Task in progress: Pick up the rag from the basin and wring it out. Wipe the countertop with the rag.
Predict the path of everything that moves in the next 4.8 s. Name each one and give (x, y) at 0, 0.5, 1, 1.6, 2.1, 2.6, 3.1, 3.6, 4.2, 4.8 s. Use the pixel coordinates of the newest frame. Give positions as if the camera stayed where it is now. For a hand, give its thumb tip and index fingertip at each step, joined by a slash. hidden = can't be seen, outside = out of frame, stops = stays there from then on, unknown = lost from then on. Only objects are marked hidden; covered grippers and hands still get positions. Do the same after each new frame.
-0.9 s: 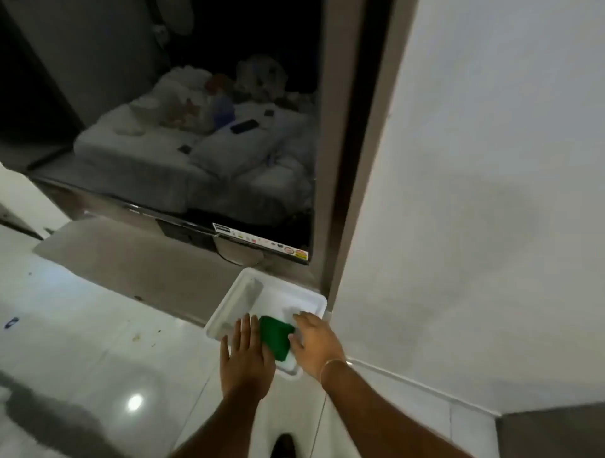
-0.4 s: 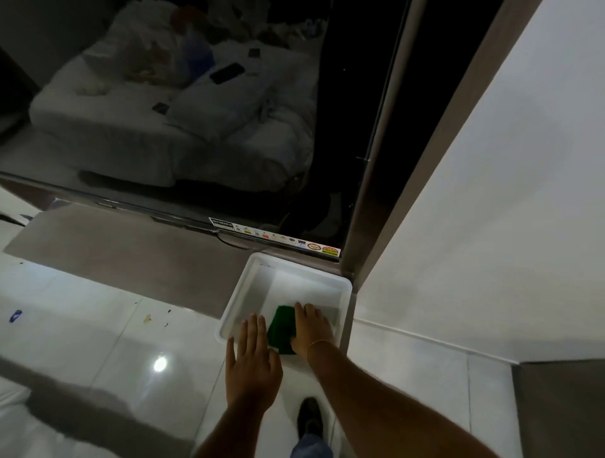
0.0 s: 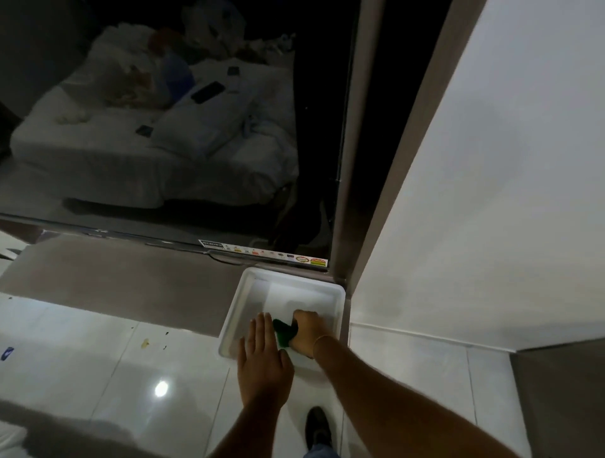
green rag: (285, 331) (502, 351) outside outside outside outside outside outside outside outside
left hand: (280, 347)/(264, 315) (440, 361)/(451, 326) outside outside outside outside outside outside outside outside
right hand: (287, 341)/(292, 331) (511, 362)/(497, 334) outside outside outside outside outside outside outside outside

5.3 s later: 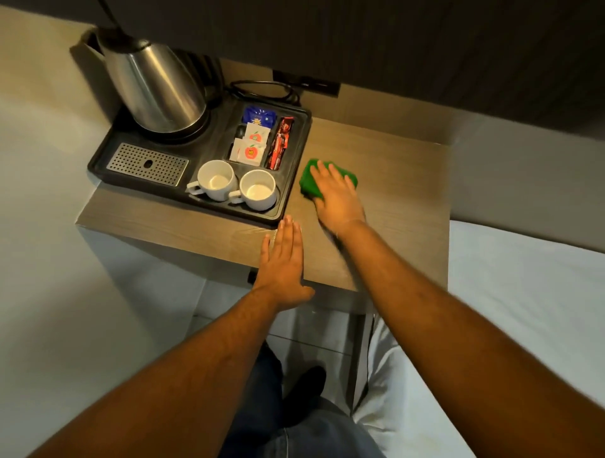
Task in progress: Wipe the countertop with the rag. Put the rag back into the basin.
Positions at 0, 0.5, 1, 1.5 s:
green rag: (326, 179) (445, 203) (324, 145) (1, 335)
left hand: (314, 291)/(292, 223) (314, 292)/(294, 223) (252, 208)/(235, 157) outside
right hand: (316, 199)/(316, 165) (432, 218)/(444, 192) (335, 173)/(331, 129) (28, 351)/outside

